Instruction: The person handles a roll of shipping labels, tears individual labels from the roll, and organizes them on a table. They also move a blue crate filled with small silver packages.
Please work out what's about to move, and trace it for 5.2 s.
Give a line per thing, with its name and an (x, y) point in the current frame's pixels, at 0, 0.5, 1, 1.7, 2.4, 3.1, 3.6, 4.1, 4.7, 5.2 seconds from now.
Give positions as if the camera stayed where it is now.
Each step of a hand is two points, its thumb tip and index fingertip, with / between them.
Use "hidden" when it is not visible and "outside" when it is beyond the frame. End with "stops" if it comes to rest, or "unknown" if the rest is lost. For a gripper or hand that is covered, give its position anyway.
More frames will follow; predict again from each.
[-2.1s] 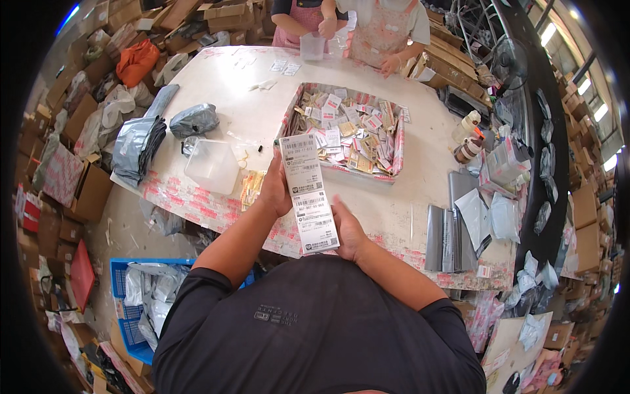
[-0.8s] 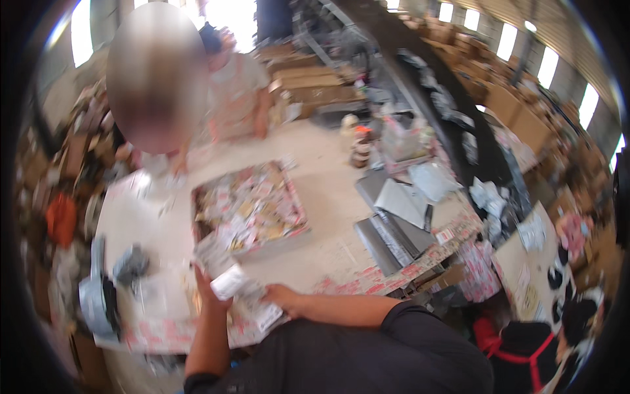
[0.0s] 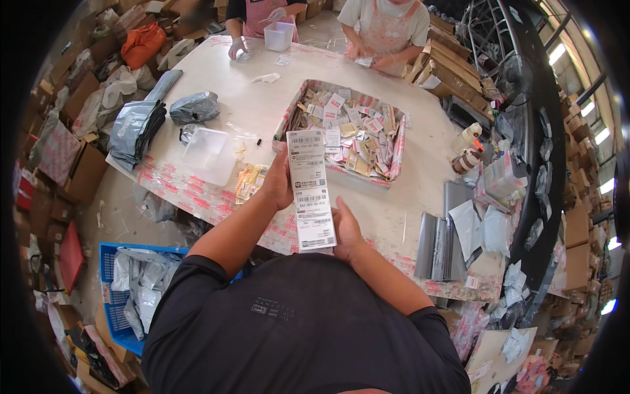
fanfold stack of white shipping labels: (311, 190) (311, 193) (306, 191) (303, 192) (301, 194) (294, 190) (283, 194) (294, 193) stops
left hand: (283, 142)/(314, 148) (279, 139)/(313, 148) (276, 142)/(309, 149) (271, 142)/(306, 149) (270, 143)/(304, 146) (262, 148)/(290, 146) (248, 153)/(279, 149) (256, 147)/(291, 149) (261, 147)/(294, 150) (263, 146)/(296, 149)
right hand: (323, 206)/(310, 206) (320, 206)/(306, 208) (322, 202)/(303, 207) (315, 204)/(301, 207) (316, 207)/(302, 214) (312, 205)/(300, 210) (299, 205)/(287, 208) (305, 207)/(293, 210) (308, 201)/(295, 205) (316, 199)/(297, 207)

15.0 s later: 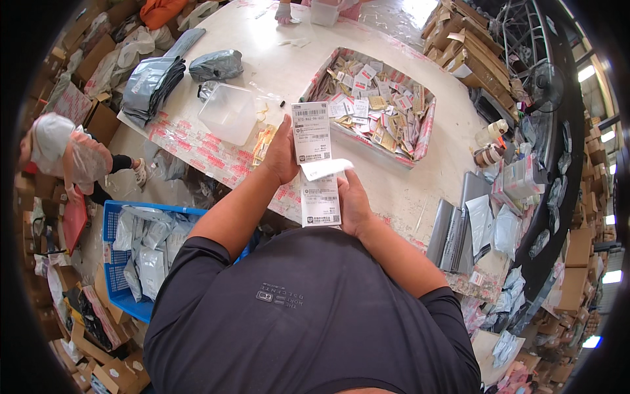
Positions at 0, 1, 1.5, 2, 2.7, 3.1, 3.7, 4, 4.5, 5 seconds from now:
right hand: (333, 170)/(311, 175) (323, 181)/(313, 182) (324, 178)/(312, 179) (328, 175)/(308, 183) (336, 166)/(310, 172) (332, 169)/(310, 176) (327, 178)/(313, 184) (329, 173)/(312, 179) (329, 177)/(314, 182) (333, 174)/(312, 180)

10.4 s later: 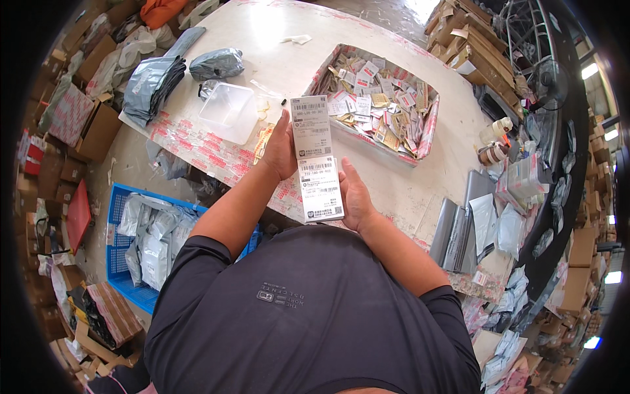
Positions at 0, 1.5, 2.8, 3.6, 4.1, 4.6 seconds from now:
right hand: (338, 163)/(312, 169) (328, 172)/(315, 176) (340, 167)/(313, 173) (328, 176)/(313, 178) (337, 167)/(312, 172) (328, 176)/(312, 179)

